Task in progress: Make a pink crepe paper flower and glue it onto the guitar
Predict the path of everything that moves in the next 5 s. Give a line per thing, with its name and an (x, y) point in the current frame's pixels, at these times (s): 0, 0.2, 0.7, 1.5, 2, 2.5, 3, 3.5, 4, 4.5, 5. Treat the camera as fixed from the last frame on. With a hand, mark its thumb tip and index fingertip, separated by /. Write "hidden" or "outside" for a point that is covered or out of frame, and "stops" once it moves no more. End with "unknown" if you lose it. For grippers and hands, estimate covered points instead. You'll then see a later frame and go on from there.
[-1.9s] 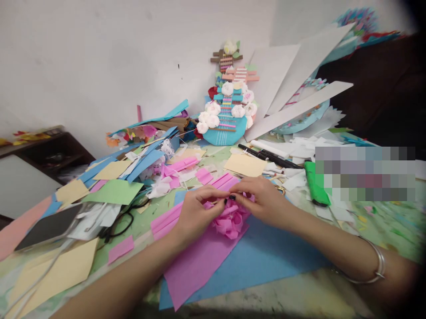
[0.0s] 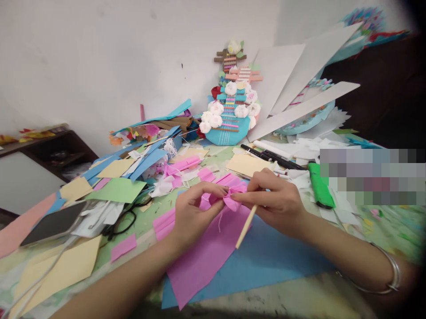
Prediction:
pink crepe paper flower: (226, 198) (227, 197) (221, 204) (221, 207) (223, 210) (221, 209) (220, 205) stops
thin wooden stick: (255, 209) (256, 208) (256, 217) (257, 214) (260, 213) (259, 215) (260, 215) (261, 215) (263, 225) (262, 228) (262, 190)
left hand: (226, 201)/(225, 199) (224, 201)/(227, 205) (224, 203)/(230, 203) (227, 203)/(233, 205) (231, 210)/(237, 213) (233, 213)/(234, 215) (230, 207)/(232, 207) (229, 206)/(234, 207) (229, 207)/(234, 208) (230, 210)/(235, 212) (227, 204)/(231, 206)
right hand: (245, 194)/(233, 200) (247, 195)/(234, 203) (239, 203)/(235, 206) (237, 205)/(238, 208) (240, 199)/(241, 207) (242, 200)/(241, 210) (241, 200)/(239, 207) (241, 203)/(242, 211) (241, 208)/(241, 215) (239, 209)/(241, 218) (245, 213)/(238, 182)

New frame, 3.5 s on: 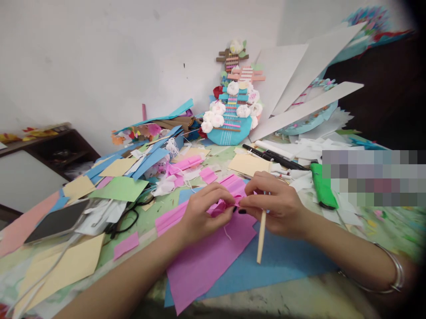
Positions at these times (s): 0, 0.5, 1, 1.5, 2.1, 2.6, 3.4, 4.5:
pink crepe paper flower: (224, 205) (223, 205) (226, 205) (223, 204) (234, 216) (233, 227) (234, 229) (234, 224)
thin wooden stick: (264, 215) (266, 225) (265, 228) (265, 190) (251, 192) (248, 194) (247, 199) (250, 197)
left hand: (231, 205)/(237, 207) (231, 206)/(237, 207) (233, 209)/(238, 211) (230, 204)/(233, 206) (230, 198)/(227, 194) (233, 206)/(236, 196) (232, 206)/(238, 203) (234, 207)/(237, 201)
right hand: (244, 202)/(244, 210) (244, 208)/(243, 215) (241, 209)/(243, 218) (248, 213)/(240, 182) (250, 191)/(232, 185) (246, 196)/(230, 194) (240, 199)/(253, 210) (239, 199)/(243, 204)

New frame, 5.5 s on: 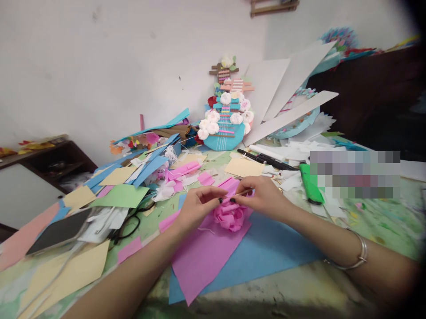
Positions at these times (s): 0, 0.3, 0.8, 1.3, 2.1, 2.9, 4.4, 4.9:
pink crepe paper flower: (230, 214) (230, 212) (227, 214) (227, 215) (224, 203) (226, 203) (224, 199) (225, 199)
thin wooden stick: (245, 192) (245, 191) (245, 196) (246, 194) (245, 189) (243, 187) (268, 182) (268, 182)
left hand: (225, 203)/(228, 196) (225, 202)/(229, 199) (224, 204)/(226, 204) (227, 206)/(226, 203) (228, 214)/(231, 194) (234, 209)/(232, 192) (227, 200)/(227, 186) (221, 198)/(224, 188)
right hand: (236, 197)/(238, 201) (235, 196)/(239, 198) (235, 198)/(245, 206) (233, 200)/(238, 202) (236, 193)/(243, 194) (238, 191)/(244, 194) (231, 201)/(226, 194) (237, 197)/(226, 191)

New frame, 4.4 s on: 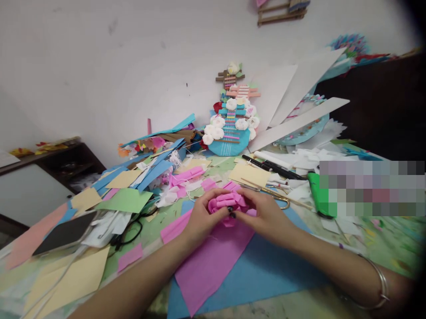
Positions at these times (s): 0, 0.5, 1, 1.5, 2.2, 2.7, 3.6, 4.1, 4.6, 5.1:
pink crepe paper flower: (228, 208) (229, 209) (228, 208) (230, 208) (230, 209) (227, 210) (228, 208) (225, 209) (238, 213) (236, 214)
left hand: (231, 210)/(231, 195) (225, 207)/(228, 197) (222, 209)/(224, 198) (228, 210)/(225, 201) (229, 213)/(228, 206) (229, 212)/(233, 201) (229, 206)/(227, 204) (227, 205)/(230, 204) (234, 217)/(233, 198) (229, 211)/(232, 196)
right hand: (235, 210)/(230, 204) (241, 207)/(230, 200) (239, 208)/(232, 197) (242, 206)/(231, 195) (243, 202)/(234, 199) (238, 208)/(230, 199) (237, 204)/(232, 206) (236, 205)/(235, 210) (246, 202)/(234, 196) (246, 203)/(233, 199)

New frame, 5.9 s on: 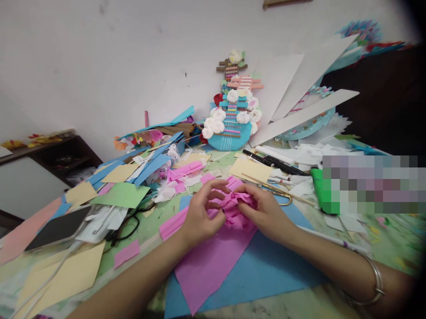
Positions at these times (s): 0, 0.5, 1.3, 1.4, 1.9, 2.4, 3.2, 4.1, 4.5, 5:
pink crepe paper flower: (236, 210) (237, 212) (234, 211) (233, 212) (230, 207) (231, 199) (236, 204) (234, 213) (234, 213) (234, 207)
left hand: (223, 214)/(229, 186) (223, 206)/(226, 189) (226, 207)/(232, 196) (225, 207)/(231, 198) (225, 202)/(230, 191) (228, 207)/(225, 182) (229, 204)/(234, 188) (228, 208)/(232, 203) (228, 207)/(230, 207) (227, 207)/(232, 198)
right hand: (240, 204)/(233, 201) (239, 204)/(230, 200) (239, 205)/(233, 203) (238, 206)/(232, 203) (238, 203)/(229, 197) (244, 197)/(242, 195) (241, 203)/(235, 192) (241, 206)/(237, 205) stops

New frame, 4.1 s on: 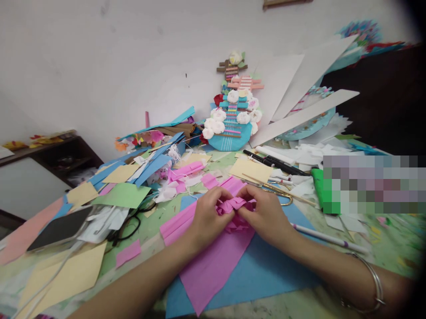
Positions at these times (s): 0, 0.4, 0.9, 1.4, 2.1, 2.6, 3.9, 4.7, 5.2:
pink crepe paper flower: (235, 213) (234, 213) (234, 207) (234, 208) (235, 211) (235, 213) (240, 205) (229, 202) (231, 204)
left hand: (228, 208)/(233, 203) (229, 207)/(231, 207) (228, 208)/(232, 198) (224, 208)/(233, 202) (225, 208)/(232, 201) (227, 206)/(233, 199) (234, 211)/(226, 210) (226, 198)/(222, 181) (227, 200)/(230, 193)
right hand: (241, 206)/(237, 205) (241, 207)/(235, 204) (242, 203)/(238, 203) (244, 204)/(235, 199) (243, 207)/(239, 206) (239, 208)/(235, 206) (241, 204)/(237, 199) (236, 210)/(229, 194) (238, 209)/(231, 196)

